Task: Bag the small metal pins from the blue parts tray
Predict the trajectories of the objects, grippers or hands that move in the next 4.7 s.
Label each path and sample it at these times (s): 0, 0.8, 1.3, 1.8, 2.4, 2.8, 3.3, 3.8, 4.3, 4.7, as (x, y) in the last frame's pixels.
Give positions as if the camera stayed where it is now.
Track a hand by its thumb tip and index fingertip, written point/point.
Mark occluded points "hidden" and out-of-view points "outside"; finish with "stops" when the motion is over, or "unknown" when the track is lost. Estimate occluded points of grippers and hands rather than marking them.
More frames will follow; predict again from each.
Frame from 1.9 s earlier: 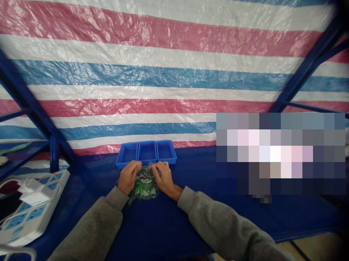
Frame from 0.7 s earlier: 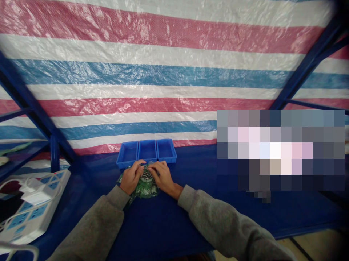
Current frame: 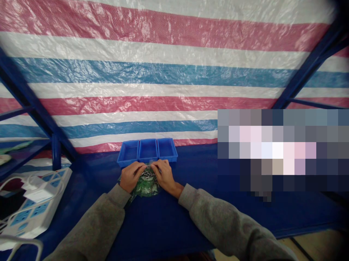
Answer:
left hand: (144, 167)/(146, 167) (140, 165)/(142, 164) (150, 166)/(152, 164) (147, 165)/(150, 163) (142, 164)/(142, 162) (145, 166)/(141, 157) (147, 169)/(147, 168) (147, 166)/(142, 155) (146, 167)/(147, 165) (144, 164)/(146, 166)
right hand: (153, 166)/(151, 168) (158, 163)/(153, 162) (158, 163)/(154, 162) (158, 163)/(153, 162) (155, 164)/(153, 158) (154, 165)/(153, 166) (153, 167)/(152, 168) (157, 164)/(153, 158) (153, 166)/(151, 166) (157, 164)/(151, 158)

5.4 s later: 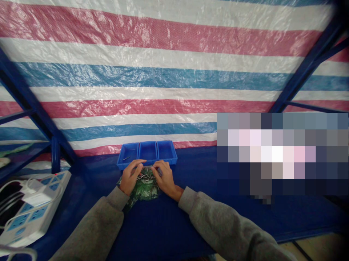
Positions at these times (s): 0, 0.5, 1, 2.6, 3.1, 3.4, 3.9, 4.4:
small clear plastic bag: (148, 164) (149, 167) (148, 167) (163, 158) (167, 156) stops
left hand: (143, 166)/(146, 162) (146, 170)/(148, 170) (145, 169)/(143, 161) (143, 168)/(145, 165) stops
right hand: (153, 169)/(152, 170) (153, 169)/(151, 164) (153, 169)/(151, 170) (161, 157)/(159, 157) (160, 174)/(161, 173) (156, 166)/(156, 168) (156, 164)/(154, 166) (153, 167)/(152, 166)

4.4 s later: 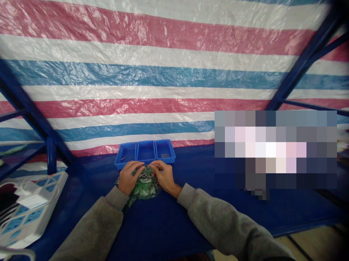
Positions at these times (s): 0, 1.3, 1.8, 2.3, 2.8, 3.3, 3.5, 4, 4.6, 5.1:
left hand: (143, 168)/(145, 164) (142, 167)/(143, 175) (142, 168)/(145, 171) (143, 168)/(143, 173) (143, 169)/(143, 173) (144, 169)/(144, 170) (143, 168)/(143, 171) (143, 169)/(144, 170) (143, 170)/(145, 167) (138, 168)/(138, 169)

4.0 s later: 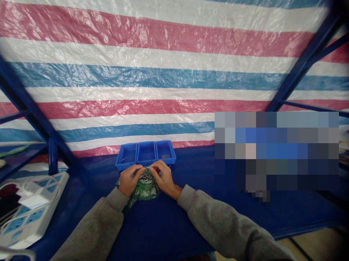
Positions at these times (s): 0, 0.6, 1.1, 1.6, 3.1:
left hand: (144, 170)/(144, 171) (144, 171)/(145, 168) (138, 169)/(139, 170) (141, 168)/(144, 164) (143, 169)/(143, 167)

